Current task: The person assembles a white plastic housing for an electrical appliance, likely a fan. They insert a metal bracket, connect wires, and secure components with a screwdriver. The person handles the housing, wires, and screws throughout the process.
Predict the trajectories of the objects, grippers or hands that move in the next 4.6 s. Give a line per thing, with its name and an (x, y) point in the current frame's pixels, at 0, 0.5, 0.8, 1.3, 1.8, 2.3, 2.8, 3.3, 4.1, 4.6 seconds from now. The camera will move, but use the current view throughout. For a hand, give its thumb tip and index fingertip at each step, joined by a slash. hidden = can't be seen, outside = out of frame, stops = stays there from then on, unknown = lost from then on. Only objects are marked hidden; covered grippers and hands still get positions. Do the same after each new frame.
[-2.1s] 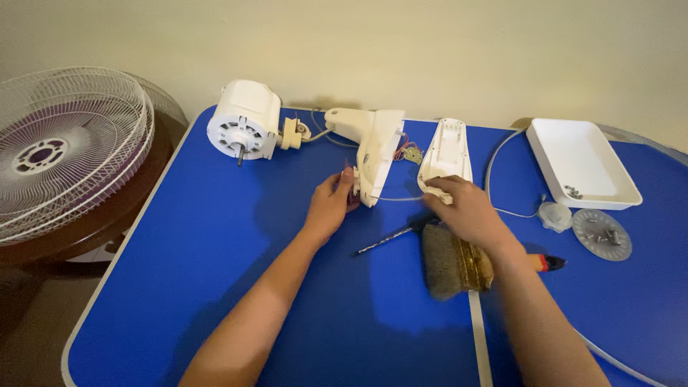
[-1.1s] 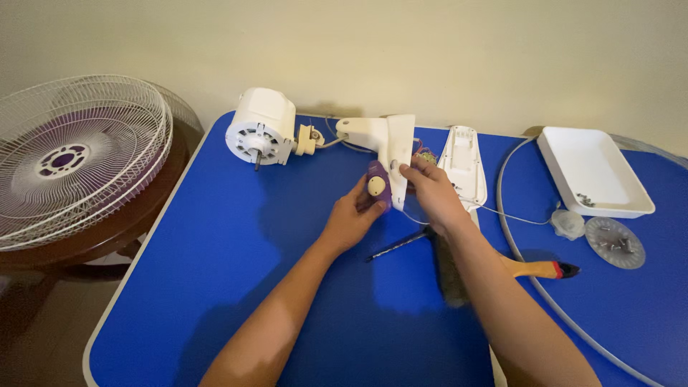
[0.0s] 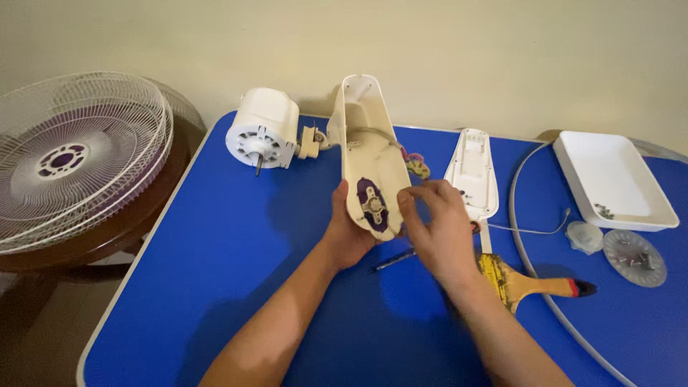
white plastic fan housing: (369, 153) (377, 163) (376, 161) (375, 166) (377, 167) (376, 168) stops
purple switch plate with white knob: (373, 204) (381, 215) (381, 213) (380, 216) stops
left hand: (337, 185)/(386, 186) (343, 183)/(387, 186) (336, 187)/(384, 197) (360, 201)/(384, 198) (363, 204)/(383, 199) (356, 202)/(379, 195) (346, 198)/(374, 188) (338, 195)/(376, 192) (347, 199)/(381, 195) (333, 192)/(383, 194)
right hand: (401, 198)/(406, 191) (405, 191)/(407, 198) (408, 189)/(402, 198) (406, 192)/(396, 203) (407, 194)/(397, 199) (407, 195)/(398, 198) (405, 195)/(397, 197) (405, 195)/(399, 191) (407, 195)/(401, 187) (406, 195)/(398, 193)

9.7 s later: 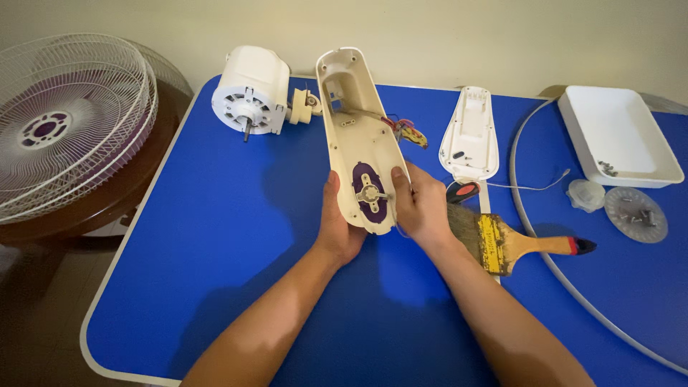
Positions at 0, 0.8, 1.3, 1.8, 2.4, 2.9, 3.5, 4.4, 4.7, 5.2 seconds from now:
left hand: (329, 173)/(367, 163) (334, 172)/(373, 171) (339, 175)/(373, 167) (349, 171)/(375, 197) (352, 173)/(378, 194) (348, 175)/(375, 177) (350, 176)/(373, 173) (342, 175)/(355, 168) (342, 173)/(356, 171) (347, 173)/(356, 164)
right hand: (398, 167)/(390, 165) (402, 166)/(394, 160) (400, 165)/(390, 164) (403, 165)/(396, 158) (405, 163)/(397, 158) (401, 165)/(395, 156) (400, 168)/(391, 162) (393, 189)/(386, 173) (391, 198)/(383, 188) (388, 195)/(388, 182)

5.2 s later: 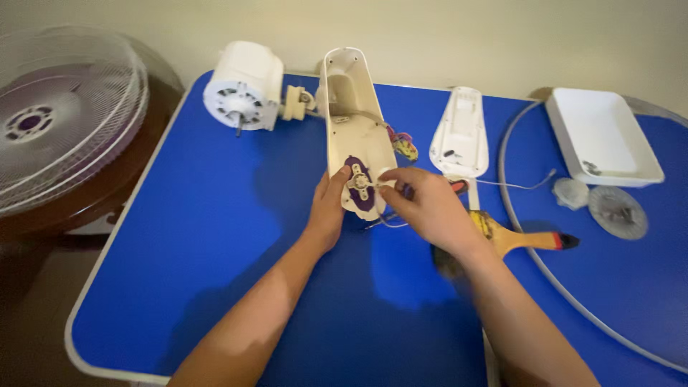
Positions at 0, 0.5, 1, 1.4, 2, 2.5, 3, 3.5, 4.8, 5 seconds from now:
thin white pull cord: (489, 183) (433, 207) (431, 211) (429, 211) (415, 214) (418, 305) stops
small metal screw: hidden hidden hidden hidden hidden hidden (444, 164) hidden (369, 175) (372, 174)
right hand: (384, 192)/(384, 180) (451, 209)/(445, 189) (445, 214)/(430, 195) (455, 212)/(427, 186) (436, 210)/(428, 206) (460, 200)/(452, 192) (455, 167)/(450, 162) (446, 182)/(447, 178) (380, 177)/(371, 173) (381, 174)/(374, 170)

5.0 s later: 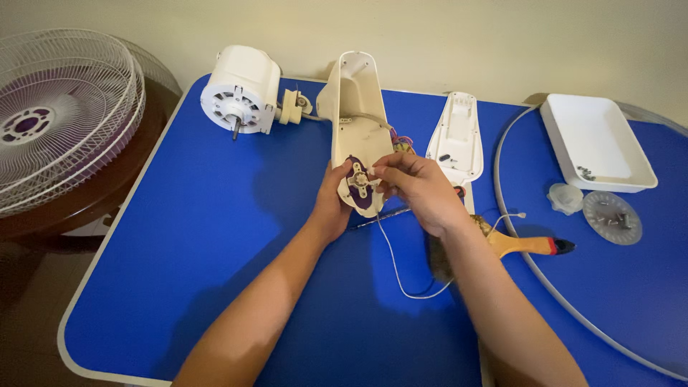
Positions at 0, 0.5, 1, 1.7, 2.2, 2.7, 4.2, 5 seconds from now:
small metal screw: (372, 171) (366, 174) (371, 178) (373, 187) (375, 190) (377, 192) hidden hidden
right hand: (381, 171)/(374, 167) (376, 176)/(369, 172) (380, 174)/(374, 169) (379, 196)/(378, 187) (379, 212)/(376, 202) (383, 194)/(376, 189) (361, 188)/(356, 179) (365, 187)/(357, 175)

